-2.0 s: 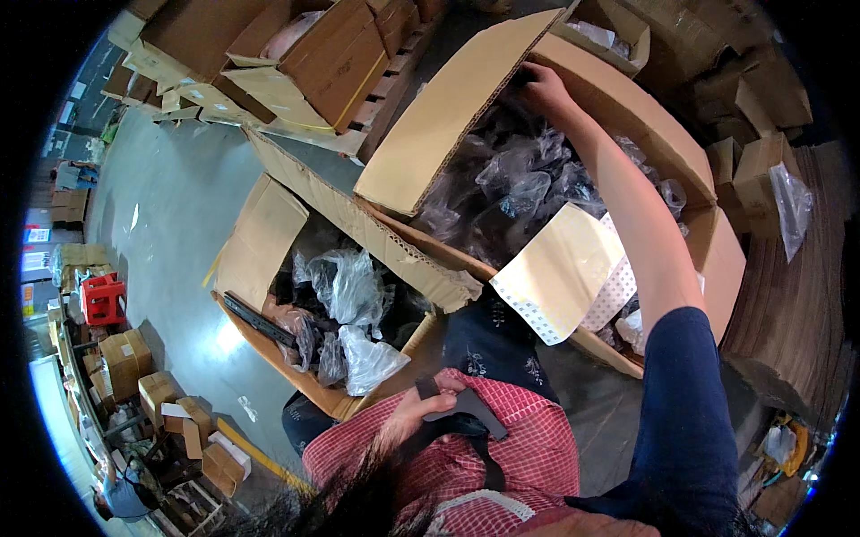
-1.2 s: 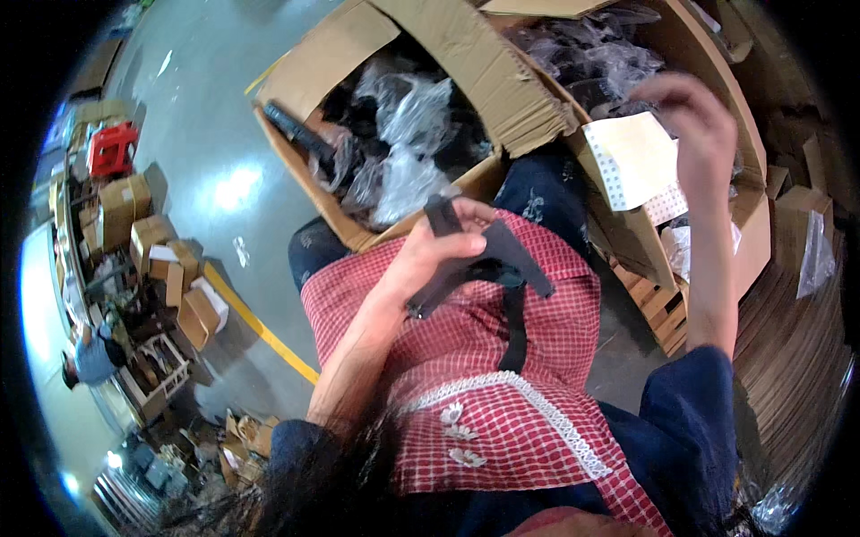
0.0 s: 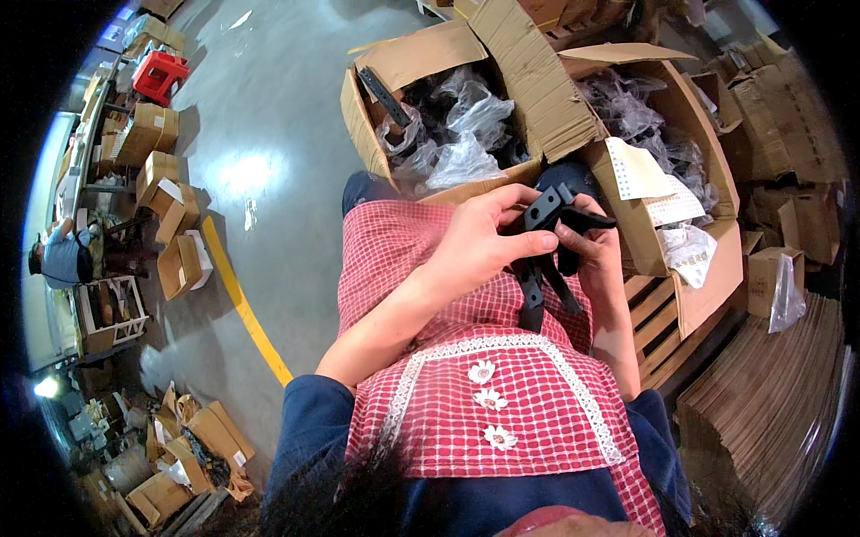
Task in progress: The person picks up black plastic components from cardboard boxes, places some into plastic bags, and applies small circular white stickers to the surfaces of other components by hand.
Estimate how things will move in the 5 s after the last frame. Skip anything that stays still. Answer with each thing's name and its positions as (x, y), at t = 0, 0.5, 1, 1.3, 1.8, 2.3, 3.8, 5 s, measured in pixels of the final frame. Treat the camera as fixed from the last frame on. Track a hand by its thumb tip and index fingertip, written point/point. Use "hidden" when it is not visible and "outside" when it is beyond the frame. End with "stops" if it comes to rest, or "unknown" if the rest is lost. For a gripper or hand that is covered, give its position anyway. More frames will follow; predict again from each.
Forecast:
bunch of black plastic corner brackets: (551, 226) (544, 217) (510, 203) (503, 199) (520, 205) (529, 196) (542, 241) (516, 237)
left hand: (551, 241)/(546, 202) (509, 188)/(523, 184) (483, 168)/(486, 157) (481, 169)/(478, 157) (503, 178)/(497, 166) (497, 172)/(504, 166) (494, 182)/(515, 185) (487, 163)/(543, 197)
right hand: (557, 228)/(562, 200) (584, 208)/(593, 198) (530, 238)/(532, 220) (525, 220)/(528, 207) (552, 221)/(555, 209) (555, 218)/(554, 205) (568, 245)/(548, 233) (538, 224)/(537, 205)

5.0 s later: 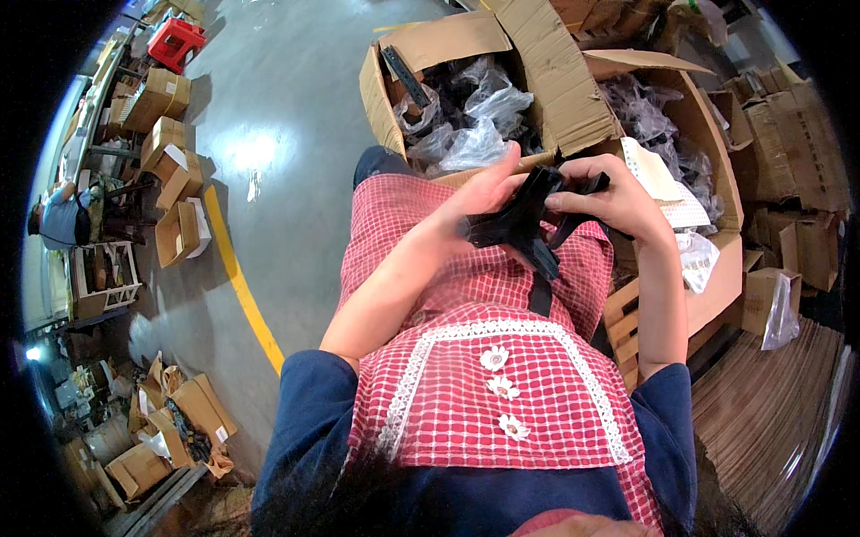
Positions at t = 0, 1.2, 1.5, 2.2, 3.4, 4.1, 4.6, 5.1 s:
bunch of black plastic corner brackets: (531, 217) (513, 203) (535, 196) (515, 196) (536, 201) (517, 203) (547, 202) (556, 195)
left hand: (509, 142)/(558, 183) (504, 161)/(532, 169) (506, 158)/(533, 171) (498, 153)/(528, 169) (517, 159)/(544, 170) (508, 194)/(534, 179) (522, 172)/(549, 179) (529, 165)/(545, 178)
right hand: (555, 205)/(554, 188) (593, 172)/(577, 158) (564, 176)/(553, 162) (558, 207)/(540, 182) (570, 163)/(558, 135) (551, 162)/(548, 140) (576, 208)/(553, 202) (547, 228)/(525, 241)

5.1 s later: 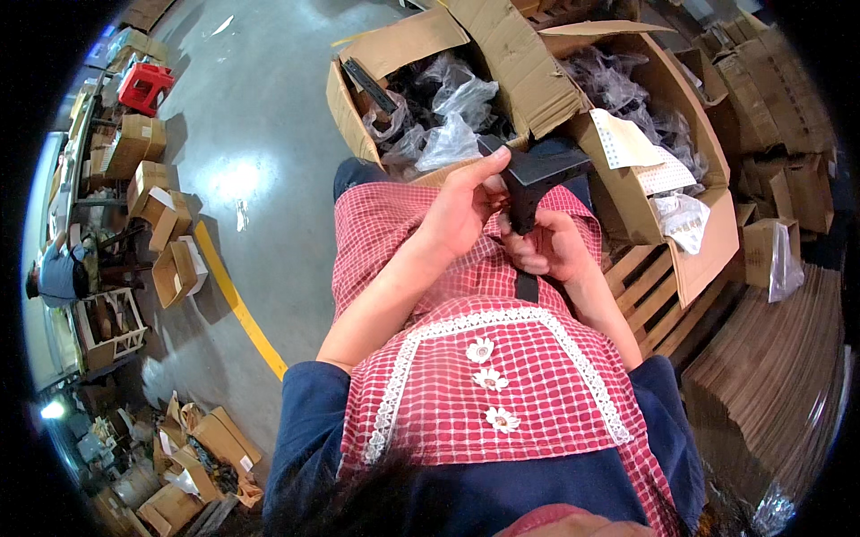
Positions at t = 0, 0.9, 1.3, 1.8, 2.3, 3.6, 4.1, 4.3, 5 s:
bunch of black plastic corner brackets: (531, 177) (502, 170) (497, 175) (491, 175) (490, 189) (498, 196) (504, 227) stops
left hand: (498, 151)/(517, 162) (498, 165)/(505, 151) (484, 160)/(494, 149) (455, 161)/(486, 166) (480, 162)/(501, 155) (478, 167)/(501, 182) (489, 193)/(504, 195) (498, 194)/(513, 198) (479, 212)/(502, 196)
right hand: (528, 212)/(508, 227) (526, 205)/(519, 194) (538, 199)/(529, 190) (539, 219)/(538, 196) (536, 218)/(534, 201) (589, 178)/(588, 168) (564, 206)/(559, 198) (553, 201)/(550, 193) (570, 211)/(570, 207)

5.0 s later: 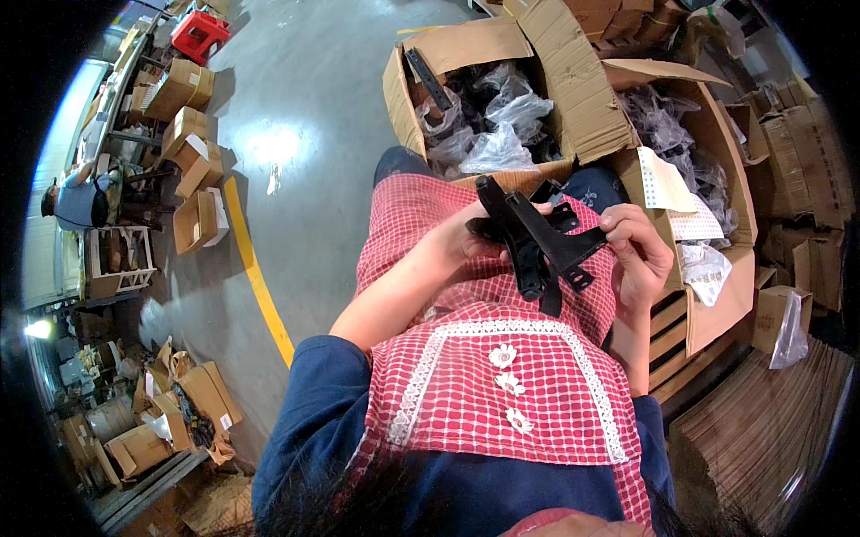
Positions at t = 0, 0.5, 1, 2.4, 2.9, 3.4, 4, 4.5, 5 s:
bunch of black plastic corner brackets: (537, 242) (529, 248) (531, 256) (537, 239) (521, 258) (530, 268) (525, 273) (561, 200) (558, 207)
left hand: (518, 224)/(542, 213) (526, 234)/(547, 231) (538, 220)/(554, 231) (540, 221)/(549, 239) (523, 238)/(545, 239) (535, 245)/(554, 242) (543, 230)/(560, 238) (537, 174)/(556, 184) (541, 196)/(554, 196)
right hand: (605, 240)/(606, 236) (567, 256)/(549, 211) (549, 243)/(543, 178) (586, 239)/(563, 203) (530, 279)/(487, 269) (549, 280)/(513, 266) (544, 281)/(509, 271) (572, 204)/(565, 171) (555, 219)/(554, 179)

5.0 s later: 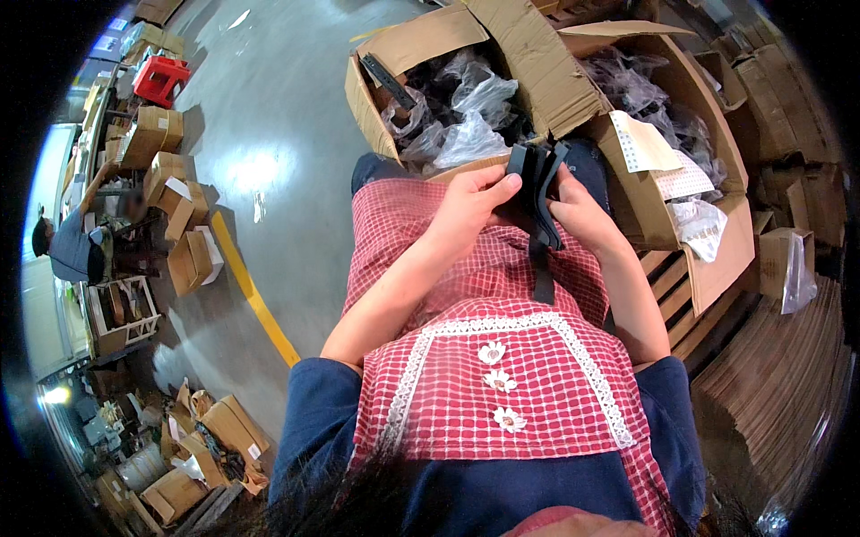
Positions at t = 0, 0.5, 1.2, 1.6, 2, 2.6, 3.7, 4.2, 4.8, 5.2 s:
bunch of black plastic corner brackets: (536, 188) (520, 211) (544, 175) (566, 206) (565, 187) (509, 156) (508, 138) (480, 135) (489, 139) (497, 146)
yellow-backed sticker sheet: (644, 144) (644, 144) (644, 144) (644, 144) (644, 144) (646, 142) (577, 221) (560, 239) (553, 256) (549, 259)
left hand: (515, 179)/(530, 177) (530, 216)/(535, 196) (519, 213)/(536, 175) (562, 231)/(558, 246) (557, 211)/(556, 229) (518, 187)/(526, 194) (530, 184)/(541, 188) (487, 156)/(511, 163) (504, 172)/(515, 176) (512, 175)/(521, 182)
right hand: (535, 201)/(528, 159) (524, 224)/(513, 171) (553, 219)/(556, 168) (601, 244)/(563, 183) (592, 223)/(556, 178) (644, 169)/(650, 158) (568, 225)/(579, 188) (571, 232)/(571, 207) (561, 234)/(552, 222) (561, 227)/(556, 212)

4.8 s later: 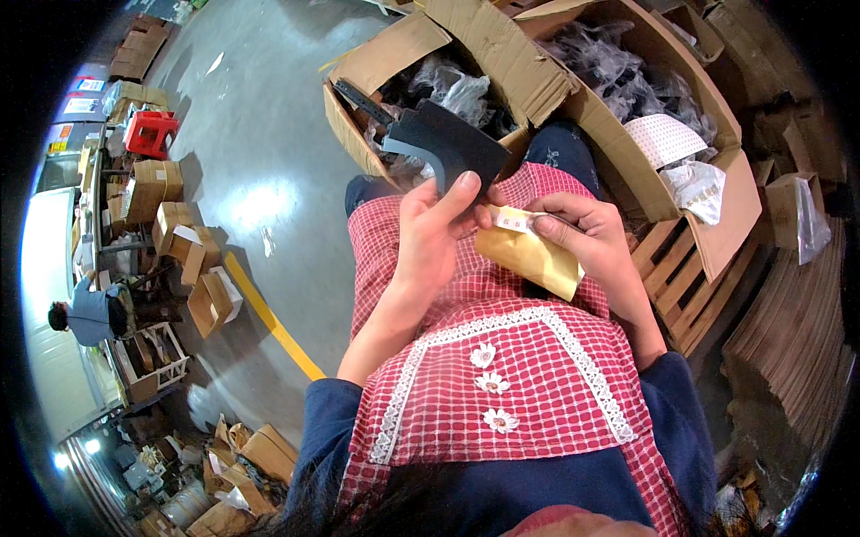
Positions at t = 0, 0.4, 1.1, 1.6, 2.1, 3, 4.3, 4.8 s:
bunch of black plastic corner brackets: (447, 148) (459, 151) (487, 169) (481, 170) (472, 161) (473, 162) (480, 168) (494, 184)
yellow-backed sticker sheet: (529, 250) (526, 253) (518, 262) (520, 260) (528, 256) (526, 255) (526, 261) (528, 267)
small round white sticker: hidden hidden hidden hidden (512, 171) (513, 171) (512, 173) (523, 188)
left hand: (466, 177)/(481, 178) (478, 177)/(491, 181) (502, 191)/(513, 196) (500, 188)/(511, 193) (503, 194)/(515, 188) (501, 193)/(514, 196) (501, 195)/(514, 195) (511, 201)/(523, 209)
right hand: (539, 225)/(529, 215) (541, 218)/(534, 204) (545, 226)/(537, 213) (550, 228)/(543, 218) (546, 204)/(523, 173) (544, 194)/(539, 171) (555, 238)/(548, 217) (558, 245)/(554, 232)

